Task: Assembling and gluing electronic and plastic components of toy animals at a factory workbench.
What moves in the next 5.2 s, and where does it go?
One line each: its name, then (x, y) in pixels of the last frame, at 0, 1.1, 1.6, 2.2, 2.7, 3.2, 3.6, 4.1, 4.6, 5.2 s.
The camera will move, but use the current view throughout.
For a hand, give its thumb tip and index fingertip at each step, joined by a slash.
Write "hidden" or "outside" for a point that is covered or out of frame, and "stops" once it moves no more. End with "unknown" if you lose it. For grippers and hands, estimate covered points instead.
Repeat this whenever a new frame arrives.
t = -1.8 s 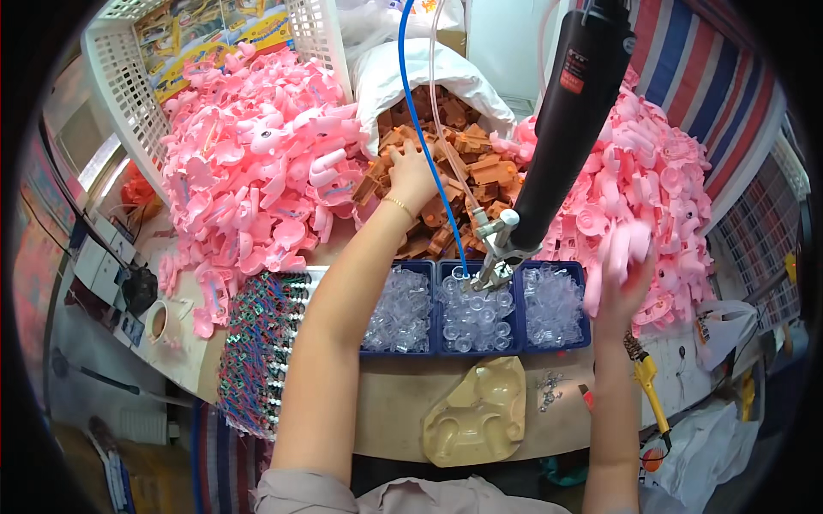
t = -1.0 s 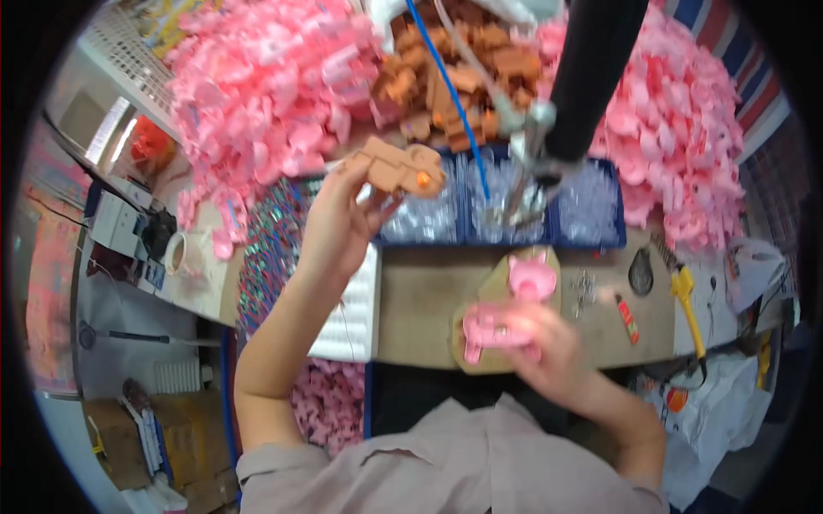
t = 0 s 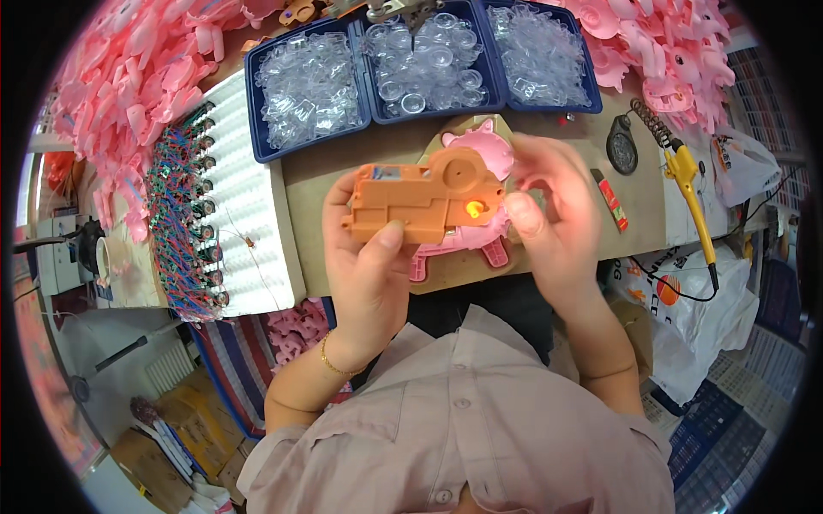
orange plastic gearbox: (424, 202) (470, 209) (443, 225) stops
multicolored wire harness with speaker and LEDs: hidden hidden (174, 254) (397, 207) (392, 202) (374, 219) (399, 230) (393, 252) (391, 280) (392, 234)
left hand: (399, 223)/(367, 167) (434, 255)/(422, 224) (160, 254)/(164, 237) (389, 233)/(371, 184) (386, 212)/(394, 201) (359, 221)/(368, 205) (383, 233)/(386, 213) (370, 263)/(379, 254) (363, 273)/(380, 273) (392, 252)/(394, 231)
right hand: (496, 204)/(501, 173) (524, 203)/(509, 164) (504, 230)/(498, 222) (474, 230)/(462, 207) (416, 227)/(418, 211) (416, 348)/(422, 303) (432, 241)/(427, 215) (488, 218)/(471, 222) (447, 249)/(412, 207) (417, 254)/(409, 240)

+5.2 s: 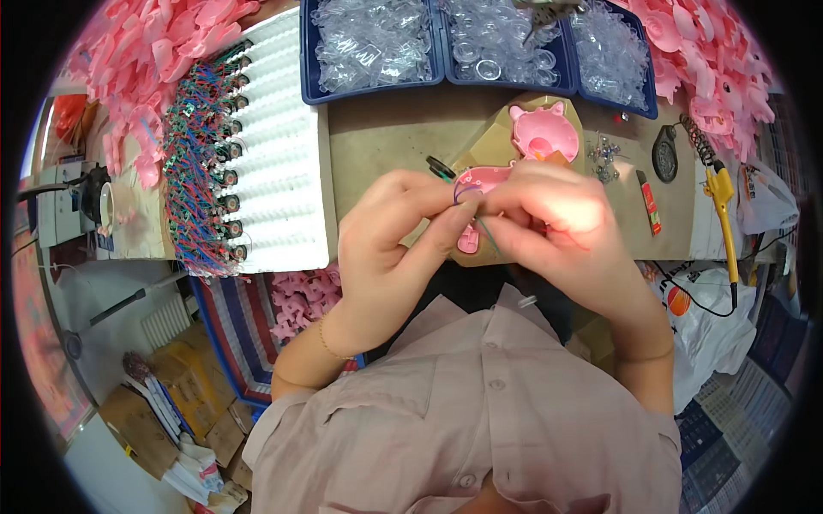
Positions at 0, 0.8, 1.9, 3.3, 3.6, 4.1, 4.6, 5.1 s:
multicolored wire harness with speaker and LEDs: (468, 200) (409, 241) (427, 224) (468, 240) (468, 241) (467, 241) (487, 224) (503, 223)
yellow soldering gun: (718, 186) (718, 186) (702, 250) (578, 327) (574, 320) (580, 328) (626, 321) (611, 312)
left hand: (465, 220)/(471, 198) (368, 217)/(369, 236) (429, 212)/(428, 200) (486, 239)/(481, 238) (484, 237)/(479, 233) (484, 233)/(479, 230) (485, 232)/(484, 220) (500, 228)/(494, 225)
right hand: (491, 225)/(485, 210) (457, 160)/(451, 145) (699, 277)/(720, 253) (554, 373)/(596, 345) (553, 362)/(579, 329) (568, 362)/(570, 310) (611, 369)/(650, 319) (598, 372)/(646, 324)

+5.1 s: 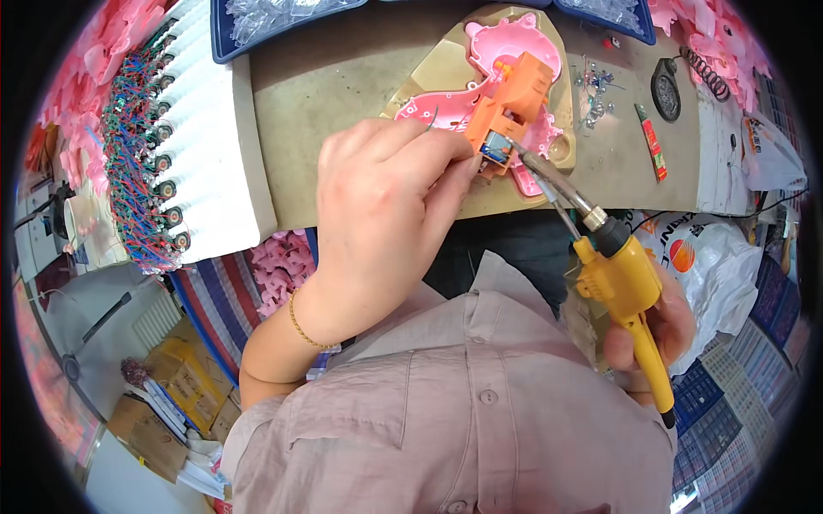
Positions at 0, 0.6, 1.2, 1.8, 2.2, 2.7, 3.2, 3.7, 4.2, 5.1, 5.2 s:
orange plastic gearbox: (509, 111) (509, 111) (509, 111) (509, 111) (509, 111) (509, 111) (509, 111) (509, 111) (509, 111) (456, 122) (467, 103)
multicolored wire harness with speaker and LEDs: (465, 161) (466, 165) (468, 163) (467, 197) (469, 182) (466, 185) (462, 185) (464, 185) (464, 178) (412, 188) (412, 188)
yellow soldering gun: (620, 276) (598, 276) (624, 273) (666, 246) (617, 275) (601, 274) (593, 280) (604, 287) (633, 254) (689, 208) (685, 201)
left hand: (463, 169)/(453, 164) (463, 172)/(457, 170) (458, 171)/(458, 161) (458, 191)/(465, 176) (470, 182)/(469, 175) (466, 185)/(464, 177) (463, 184)/(460, 173) (463, 180)/(461, 175) (448, 192)/(468, 182) (435, 91)/(441, 76) (442, 129)/(443, 105)
right hand: (604, 354)/(669, 296) (580, 333)/(642, 309) (612, 327)/(656, 259) (663, 310)/(698, 255) (605, 341)/(667, 281) (589, 338)/(642, 298) (576, 341)/(632, 296) (584, 331)/(628, 292) (619, 318)/(680, 271) (699, 249)/(715, 217) (695, 244)/(712, 213)

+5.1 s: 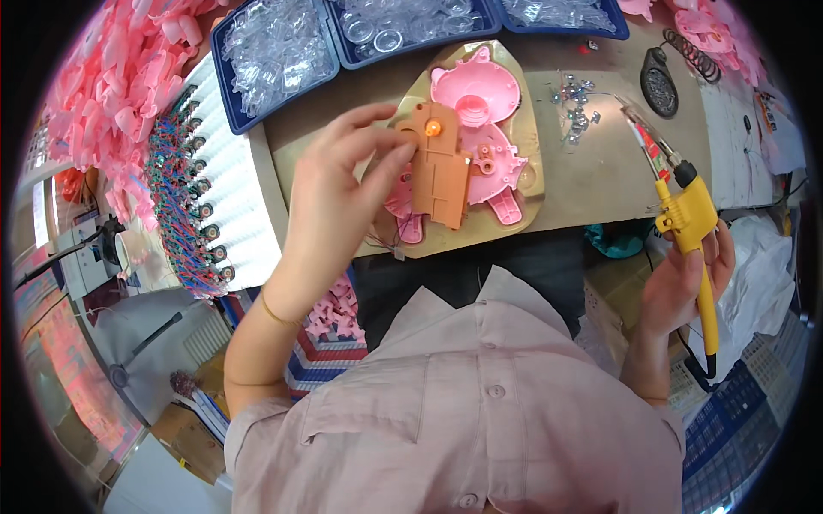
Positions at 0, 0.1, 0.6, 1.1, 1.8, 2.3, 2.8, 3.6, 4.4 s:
orange plastic gearbox: (436, 164) (445, 145) (445, 145) (445, 145) (445, 145) (445, 145) (445, 145) (445, 145) (494, 116)
multicolored wire harness with speaker and LEDs: (392, 231) (392, 231) (445, 180) (446, 181) (447, 182) (452, 177) (457, 171) (458, 171) (352, 126)
yellow soldering gun: (688, 213) (680, 204) (606, 262) (574, 260) (582, 262) (577, 261) (586, 245) (738, 106) (724, 113)
left hand: (403, 147)/(406, 132) (415, 178)/(412, 157) (460, 185)/(450, 185) stops
right hand: (699, 257)/(719, 219) (693, 253)/(715, 214) (610, 331)/(669, 269) (580, 347)/(627, 285) (579, 333)/(639, 283) (577, 351)/(629, 278) (585, 346)/(633, 266) (732, 132)/(732, 118) (542, 109)/(545, 92)

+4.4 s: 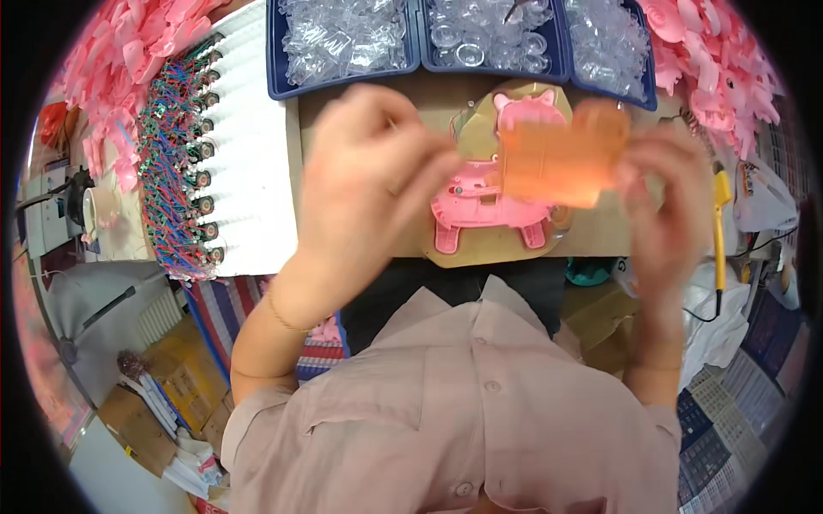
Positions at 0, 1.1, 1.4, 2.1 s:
orange plastic gearbox: (563, 158) (489, 226) stops
multicolored wire harness with speaker and LEDs: (457, 131) (453, 156) (449, 156) (435, 132)
left hand: (440, 156)/(435, 151) (436, 203)/(425, 194) (427, 221)/(433, 198) (420, 240)/(434, 197)
right hand: (614, 170)/(621, 159) (473, 199)/(467, 186) (471, 198)/(471, 191) (452, 181)/(442, 155)

